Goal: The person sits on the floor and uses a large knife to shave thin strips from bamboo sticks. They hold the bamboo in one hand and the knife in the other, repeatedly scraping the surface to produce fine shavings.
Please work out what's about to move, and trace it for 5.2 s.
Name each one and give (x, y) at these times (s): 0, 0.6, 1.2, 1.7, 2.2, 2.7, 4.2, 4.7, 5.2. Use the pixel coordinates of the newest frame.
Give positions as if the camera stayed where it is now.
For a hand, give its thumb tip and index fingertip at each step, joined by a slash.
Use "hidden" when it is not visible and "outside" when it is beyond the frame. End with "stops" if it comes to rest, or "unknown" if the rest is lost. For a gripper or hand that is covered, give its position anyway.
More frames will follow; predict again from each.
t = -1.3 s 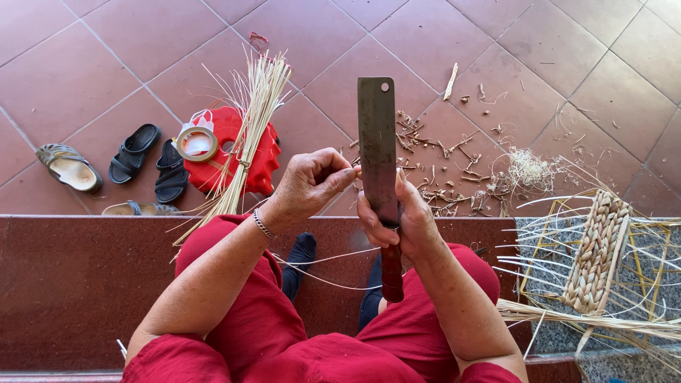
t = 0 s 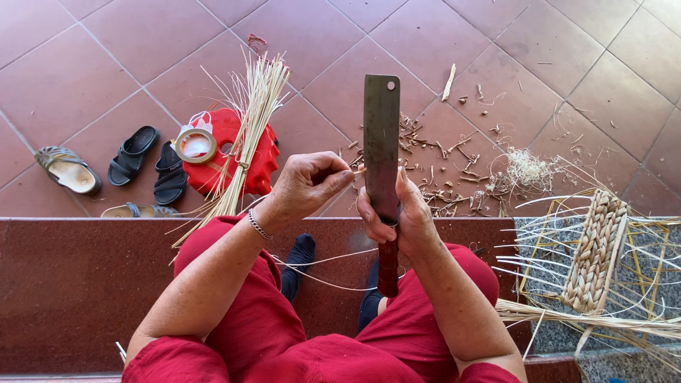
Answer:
large cleaver with wooden handle: (383, 183) (376, 189) (384, 184) (372, 187) (387, 180) (376, 196) (465, 236) (498, 165) (425, 218)
long thin bamboo strip: (355, 172) (354, 176) (354, 170) (355, 173) (357, 168) (356, 192) (367, 305) (362, 233) (364, 216)
left hand: (349, 177)/(349, 177) (354, 179)/(347, 179) (350, 176)/(348, 178) (353, 176)/(352, 176) (351, 176)/(349, 174) (350, 198)/(347, 192) (366, 313)/(358, 298) (359, 239)/(350, 232) (358, 217)/(350, 209)
right hand: (408, 171)/(365, 173) (398, 169)/(359, 180) (408, 163)/(355, 171) (398, 170)/(355, 178) (412, 162)/(356, 168) (409, 183)/(357, 204) (499, 250)/(422, 255) (532, 168)/(475, 152) (463, 211)/(389, 186)

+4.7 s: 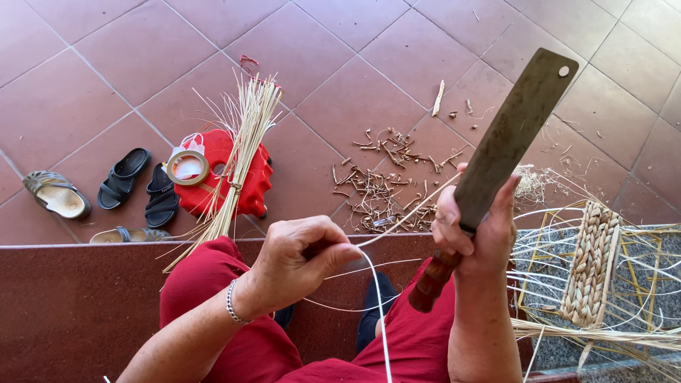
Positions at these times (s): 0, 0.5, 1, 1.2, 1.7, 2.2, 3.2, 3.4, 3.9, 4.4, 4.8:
large cleaver with wooden handle: (487, 179) (419, 231) (388, 221) (414, 195) (415, 176) (426, 178) (386, 186) (386, 185) (398, 183) (359, 203) (363, 196)
long thin bamboo strip: (358, 247) (359, 230) (366, 226) (359, 207) (353, 191) (347, 181) stops
left hand: (355, 253)/(345, 246) (353, 232)/(345, 223) (355, 226)/(343, 223) (351, 212)/(344, 207) (350, 197)/(347, 191) (335, 186)/(336, 180) (337, 185)/(338, 184) (335, 186)/(335, 186) (328, 185)/(327, 187) (335, 183)/(330, 191) (329, 185)/(329, 188)
right hand: (519, 181)/(464, 167) (455, 224)/(384, 200) (421, 220)/(370, 216) (443, 190)/(386, 192) (440, 155)/(393, 162) (444, 158)/(394, 152) (402, 157)/(367, 164) (402, 155)/(370, 162) (414, 152)/(383, 156) (366, 175)/(344, 191) (371, 169)/(345, 180)

